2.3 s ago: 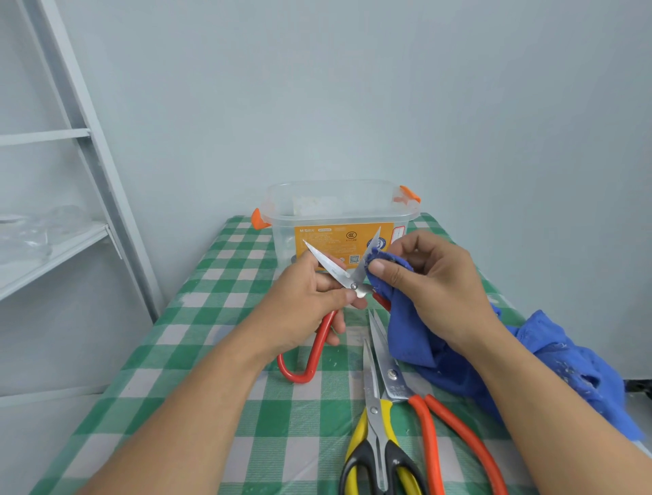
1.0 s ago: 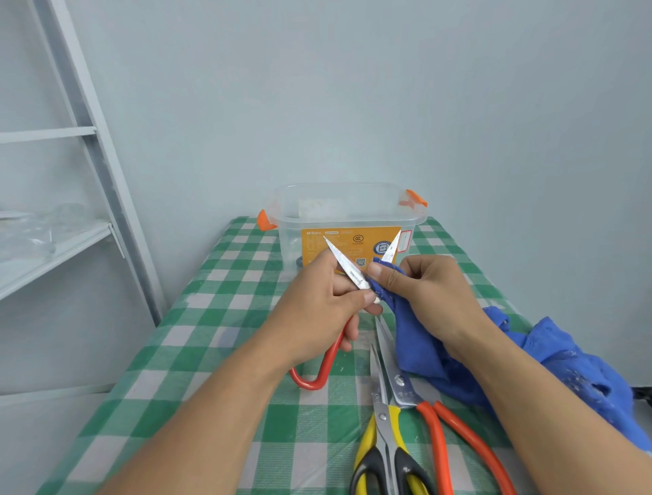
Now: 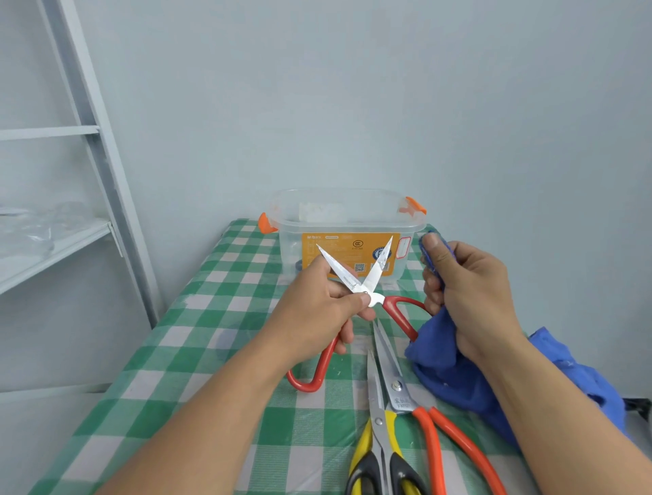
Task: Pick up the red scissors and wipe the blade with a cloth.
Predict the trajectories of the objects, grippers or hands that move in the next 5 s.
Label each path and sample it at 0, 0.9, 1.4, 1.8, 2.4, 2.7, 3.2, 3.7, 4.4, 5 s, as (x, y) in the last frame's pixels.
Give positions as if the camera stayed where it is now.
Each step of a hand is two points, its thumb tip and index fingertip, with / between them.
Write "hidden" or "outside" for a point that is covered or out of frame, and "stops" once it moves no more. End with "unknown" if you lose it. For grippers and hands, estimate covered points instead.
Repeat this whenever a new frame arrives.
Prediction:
blue cloth: (464, 378) (469, 365) (465, 376) (459, 375) (453, 377) (461, 375) (455, 377) stops
left hand: (364, 294)/(354, 280) (361, 286)/(349, 273) (361, 291)/(351, 277) (362, 290)/(353, 278) (366, 294)/(359, 279) (365, 294)/(357, 278) (365, 296)/(357, 283) (366, 299)/(360, 277) (368, 298)/(359, 277) (365, 311)/(354, 268)
right hand: (425, 235)/(428, 267) (406, 265)/(407, 254) (369, 280)/(387, 281) (369, 269)/(380, 282) (398, 238)/(400, 276) (409, 242)/(409, 267) (383, 246)/(388, 245) (405, 232)/(398, 252) (386, 247)/(393, 243) (435, 229)/(424, 256)

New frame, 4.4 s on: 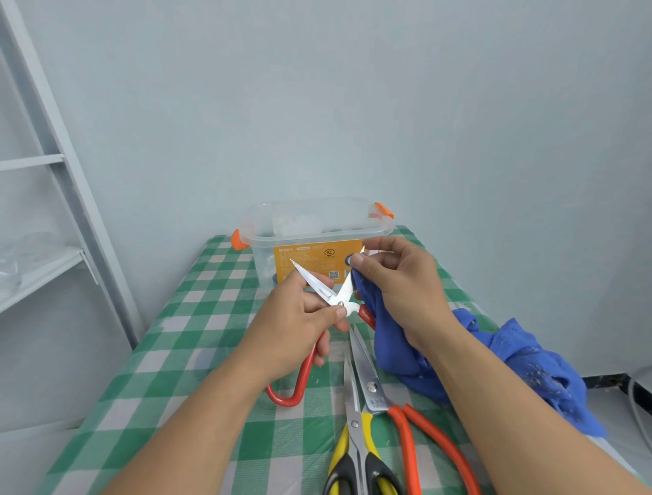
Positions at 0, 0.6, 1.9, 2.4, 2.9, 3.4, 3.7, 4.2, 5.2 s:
red-handled scissors: (340, 304) (340, 306) (327, 268) (304, 267) (318, 276) (326, 283) (330, 291) (338, 288) (332, 289)
blue cloth: (426, 376) (428, 374) (472, 347) (430, 369) (431, 369) (420, 373) stops
left hand: (340, 306)/(330, 286) (337, 319)/(325, 278) (328, 277)/(332, 270) (307, 265)/(311, 261) (320, 270)/(325, 264) (333, 277)/(342, 270) (340, 302)/(345, 283) (338, 297)/(343, 288) (332, 300)/(339, 292)
right hand: (353, 256)/(360, 251) (398, 234)/(391, 260) (356, 267)/(348, 279) (405, 234)/(394, 253) (363, 260)/(367, 250) (329, 277)/(351, 267) (326, 287)/(347, 282) (350, 252)/(358, 281) (340, 280)/(349, 297)

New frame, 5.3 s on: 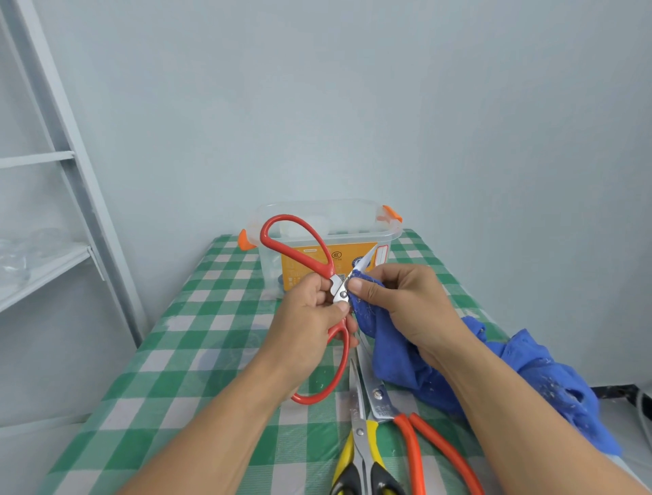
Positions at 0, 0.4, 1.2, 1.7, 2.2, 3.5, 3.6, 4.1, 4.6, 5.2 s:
red-handled scissors: (342, 292) (344, 298) (338, 297) (344, 302) (342, 300) (342, 299) (342, 299) (347, 304) (352, 302) (342, 300)
right hand: (350, 282)/(359, 302) (356, 273)/(365, 297) (365, 275)/(371, 282) (347, 295)/(367, 305) (376, 267)/(387, 279) (349, 290)/(360, 290) (346, 290)/(358, 290) (351, 290)/(366, 275) (375, 261)/(373, 278) (362, 275)/(369, 282)

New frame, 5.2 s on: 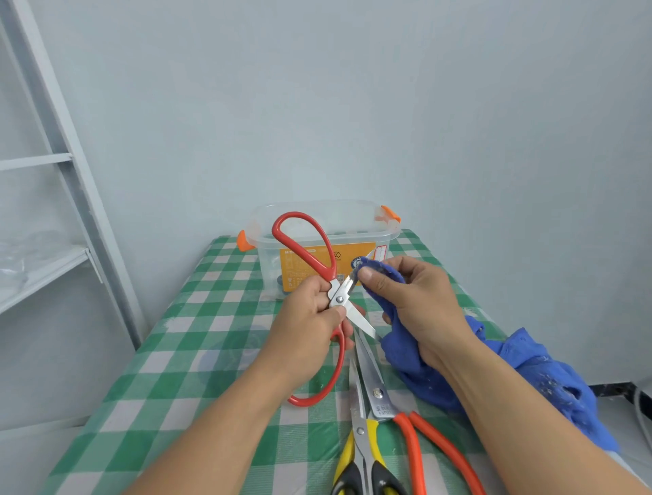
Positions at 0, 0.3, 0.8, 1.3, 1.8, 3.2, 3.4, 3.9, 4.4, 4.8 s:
left hand: (336, 306)/(343, 300) (340, 311)/(348, 303) (343, 310)/(351, 301) (334, 310)/(343, 300) (340, 294)/(340, 300) (342, 300)/(350, 306) (344, 302)/(355, 307) (343, 302)/(351, 305) (347, 302)/(357, 305) (347, 303)/(356, 308)
right hand: (359, 274)/(367, 280) (350, 286)/(361, 283) (373, 258)/(371, 271) (369, 272)/(378, 280) (358, 290)/(356, 295) (355, 285)/(365, 285) (357, 290)/(366, 283) (362, 281)/(367, 287) (370, 265)/(365, 276) (397, 249)/(387, 267)

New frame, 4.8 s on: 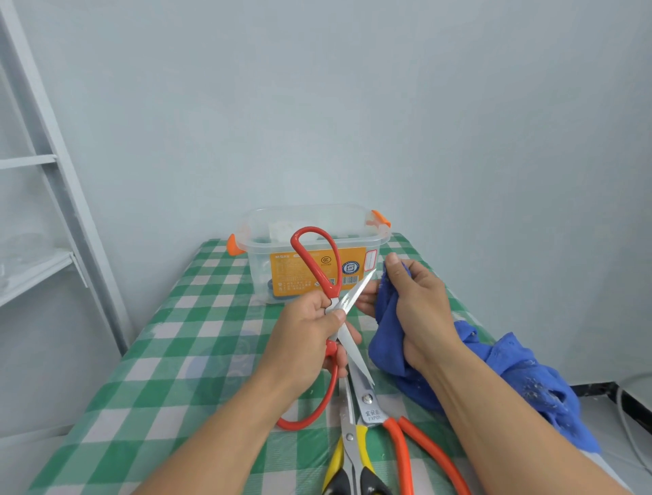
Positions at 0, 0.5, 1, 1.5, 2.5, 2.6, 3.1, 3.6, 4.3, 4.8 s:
red-handled scissors: (337, 313) (329, 310) (334, 316) (329, 315) (317, 291) (317, 287) (311, 284) stops
blue cloth: (416, 386) (416, 390) (419, 387) (425, 382) (430, 380) (430, 379) (432, 376) stops
left hand: (337, 309)/(346, 313) (329, 306)/(335, 311) (335, 310)/(344, 314) (329, 310)/(336, 319) (318, 308)/(327, 283) (318, 305)/(325, 278) (313, 298)/(323, 287) (310, 297)/(320, 286) (313, 298)/(324, 287) (314, 301)/(324, 287)
right hand: (387, 255)/(376, 273) (346, 285)/(365, 283) (362, 267)/(356, 285) (396, 250)/(389, 281) (377, 268)/(394, 256) (380, 266)/(396, 263) (375, 281)/(377, 246) (371, 283)/(373, 258) (391, 262)/(388, 263) (378, 271)/(373, 267)

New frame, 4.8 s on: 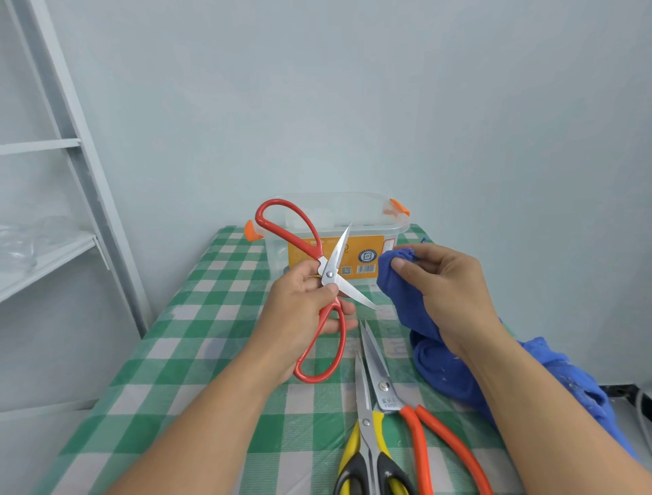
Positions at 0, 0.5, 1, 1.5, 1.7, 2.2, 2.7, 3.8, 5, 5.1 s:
red-handled scissors: (329, 275) (343, 285) (337, 285) (348, 295) (341, 285) (343, 284) (342, 282) (351, 293) (347, 285) (339, 277)
blue cloth: (454, 369) (502, 354) (499, 354) (494, 352) (493, 352) (491, 351) (492, 353) (505, 353) (454, 370) (456, 371)
left hand: (332, 288)/(342, 274) (344, 296)/(354, 287) (345, 309)/(355, 288) (347, 321)/(362, 294) (343, 320)/(355, 292) (346, 317)/(358, 291) (345, 318)/(358, 290) (347, 320)/(358, 287) (348, 314)/(358, 284) (344, 308)/(352, 280)
right hand: (398, 260)/(394, 255) (376, 260)/(388, 245) (355, 285)/(338, 271) (355, 277)/(358, 272) (343, 302)/(343, 298) (341, 294)/(354, 290) (342, 282)/(357, 282) (356, 276)/(386, 280) (412, 237)/(419, 250) (390, 250)/(400, 256)

